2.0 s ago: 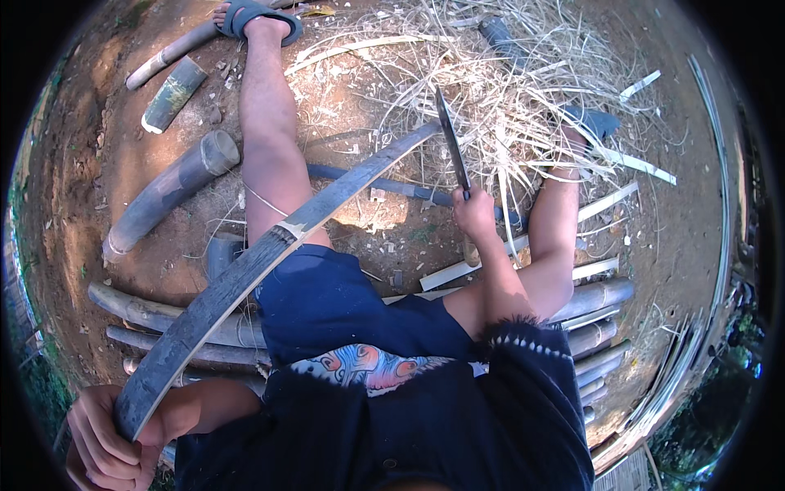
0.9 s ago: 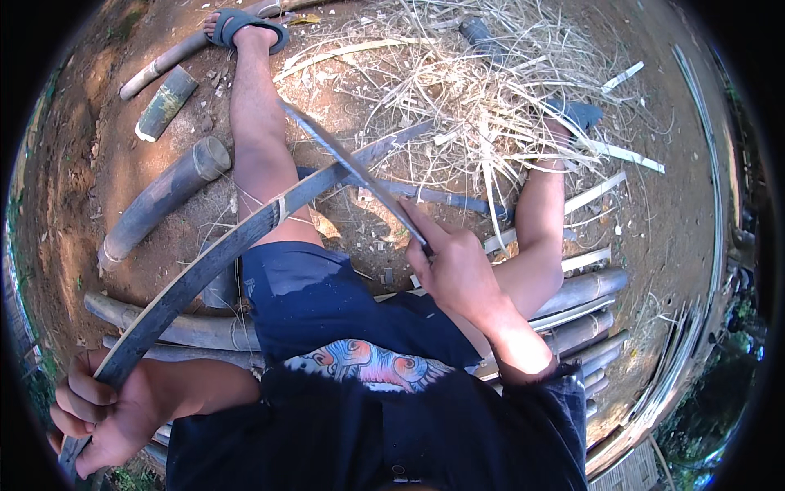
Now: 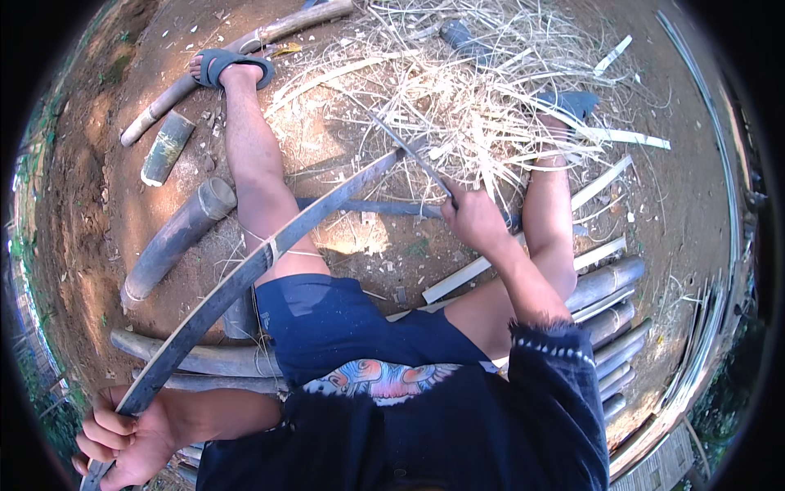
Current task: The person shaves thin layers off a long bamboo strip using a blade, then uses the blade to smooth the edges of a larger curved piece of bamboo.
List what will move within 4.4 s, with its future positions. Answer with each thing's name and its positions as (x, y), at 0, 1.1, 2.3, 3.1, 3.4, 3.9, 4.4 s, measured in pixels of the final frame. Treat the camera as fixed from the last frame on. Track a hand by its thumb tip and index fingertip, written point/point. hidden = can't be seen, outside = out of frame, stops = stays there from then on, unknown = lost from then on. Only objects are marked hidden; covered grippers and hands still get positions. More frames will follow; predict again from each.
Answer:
machete with holes in the blade: (420, 161) (448, 194) stops
long gray bamboo strip: (264, 255) (117, 276) hidden hidden hidden hidden hidden
long dark bamboo strip with pale inner side: (597, 254) (597, 254) (597, 254) (597, 254) (590, 258) (663, 289) hidden
right hand: (448, 209)/(445, 185) (354, 283)/(373, 259) (567, 289)/(569, 284) (529, 252)/(551, 267) (547, 250)/(556, 259) (668, 280)/(657, 276) unknown

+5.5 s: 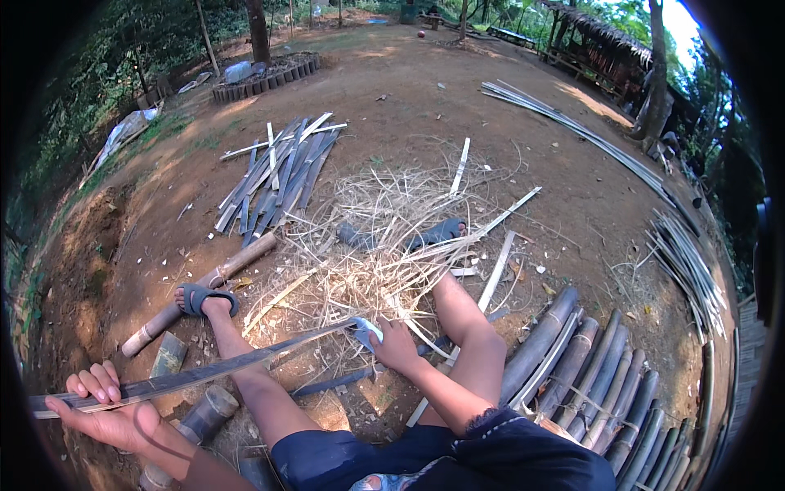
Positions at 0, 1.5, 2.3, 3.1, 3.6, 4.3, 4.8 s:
machete with holes in the blade: (369, 336) (398, 324) (352, 317) (337, 255) (339, 261) (380, 299) (340, 266)
long dark bamboo strip with pale inner side: (215, 369) (243, 275) (286, 263) (306, 238) (307, 246) (316, 249) (279, 229)
left hand: (49, 386)/(81, 389) (41, 209)/(50, 235) (139, 88)/(151, 130) (189, 70)/(213, 107) (213, 61)/(236, 120) (239, 83)/(270, 138) (194, 116)/(220, 177)
right hand: (372, 342)/(381, 327) (405, 348)/(411, 332) (368, 360)/(366, 341) (349, 306)/(350, 298) (350, 309)/(352, 303) (401, 323)/(407, 328) (364, 326)/(361, 307)

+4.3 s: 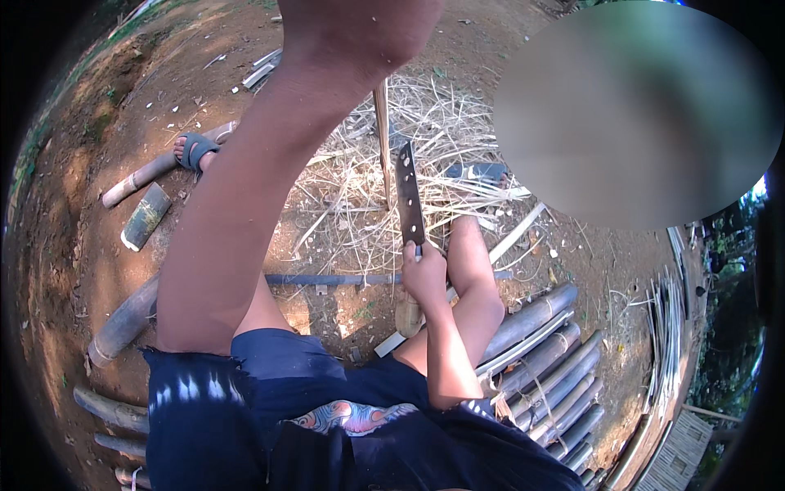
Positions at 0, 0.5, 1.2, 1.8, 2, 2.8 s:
machete with holes in the blade: (411, 211) (404, 156) (387, 149) (398, 167) (397, 168) (394, 188)
long dark bamboo strip with pale inner side: (383, 129) (406, 65) (346, 93) (405, 119) (370, 117) (386, 128)
right hand: (428, 246)/(430, 254) (404, 237)/(409, 214) (394, 235)/(400, 211) (401, 236)/(403, 228) (405, 230)/(407, 220) (397, 239)/(398, 242)

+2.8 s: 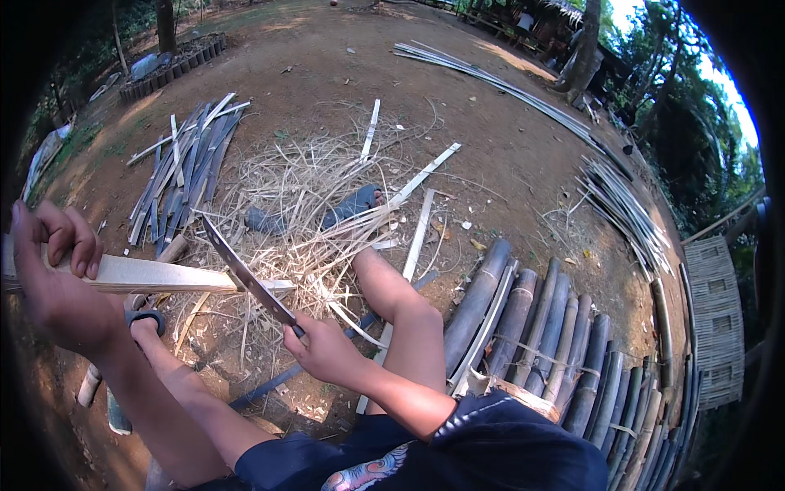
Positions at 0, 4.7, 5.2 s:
machete with holes in the blade: (259, 288) (287, 308) (301, 310)
right hand: (286, 330)/(292, 329) (310, 329)/(316, 324) (326, 341)/(332, 331)

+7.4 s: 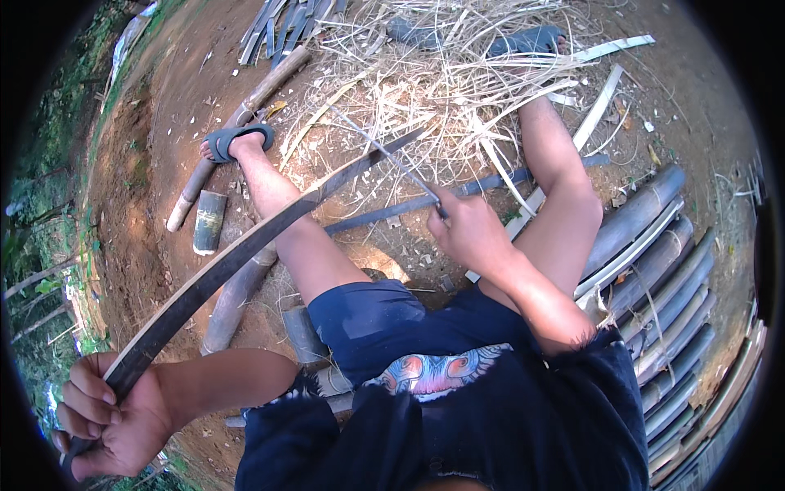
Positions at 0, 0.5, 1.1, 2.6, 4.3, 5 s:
machete with holes in the blade: (400, 167) (369, 165) (408, 151) (315, 242) (448, 155) (448, 155)
long dark bamboo strip with pale inner side: (270, 228) (283, 221) (272, 206) (243, 260) (243, 136) (373, 163)
right hand: (429, 216)/(423, 188) (425, 196)/(422, 175) (429, 195)/(432, 179) (402, 256)/(379, 218) (399, 220)/(404, 238) (373, 181)/(370, 191)

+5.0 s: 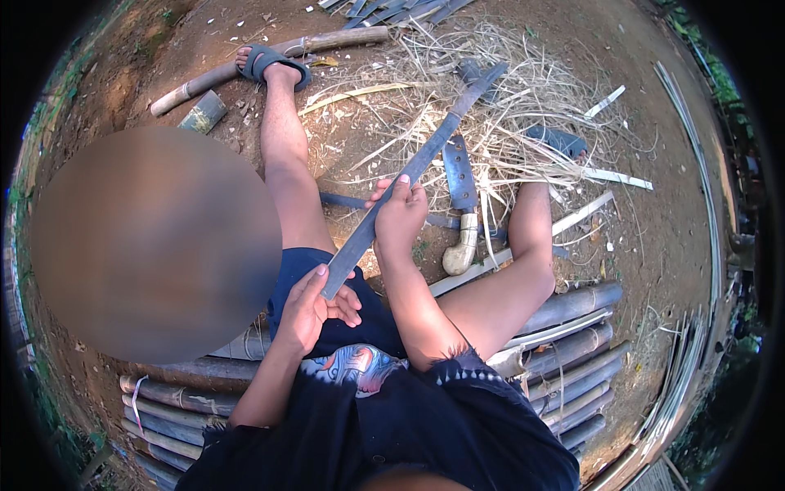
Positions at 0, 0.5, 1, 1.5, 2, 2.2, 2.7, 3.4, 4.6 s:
machete with holes in the blade: (460, 187) (458, 188) (462, 193) (468, 196) (370, 260) (372, 260) (399, 246) (451, 167) (453, 150)
long dark bamboo strip with pale inner side: (421, 160) (417, 171) (381, 197) (405, 186) (441, 144) (445, 146) (462, 163) (424, 158) (421, 166)
left hand: (315, 262)/(352, 277) (352, 266)/(363, 276) (343, 249)/(350, 254) (356, 239)/(362, 246) (346, 253)/(341, 259) (348, 254)/(347, 255) (371, 287)/(374, 288) (333, 285)/(342, 293) (346, 296)/(347, 301)
right hand: (404, 174)/(394, 180) (461, 223)/(478, 218) (454, 229)/(495, 211) (463, 271)/(490, 235) (404, 287)/(396, 254) (409, 296)/(388, 259) (443, 265)/(436, 224) (474, 208)/(474, 179) (486, 180)/(483, 163)

